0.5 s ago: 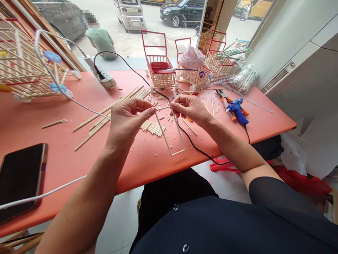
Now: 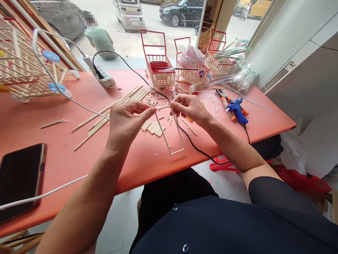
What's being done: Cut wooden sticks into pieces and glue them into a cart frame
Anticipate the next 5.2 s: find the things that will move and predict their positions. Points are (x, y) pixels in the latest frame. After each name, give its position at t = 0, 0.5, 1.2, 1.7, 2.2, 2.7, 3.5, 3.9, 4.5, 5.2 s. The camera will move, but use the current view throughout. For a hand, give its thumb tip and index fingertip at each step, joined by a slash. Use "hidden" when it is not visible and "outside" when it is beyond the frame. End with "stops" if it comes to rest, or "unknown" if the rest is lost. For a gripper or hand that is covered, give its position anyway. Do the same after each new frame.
left hand: (157, 109)/(151, 111) (157, 109)/(152, 114) (162, 110)/(154, 115) (160, 106)/(153, 111) (157, 110)/(154, 116) (161, 110)/(152, 115) (158, 109)/(154, 113) (156, 111)/(154, 118) (161, 109)/(152, 115) (163, 106)/(151, 116)

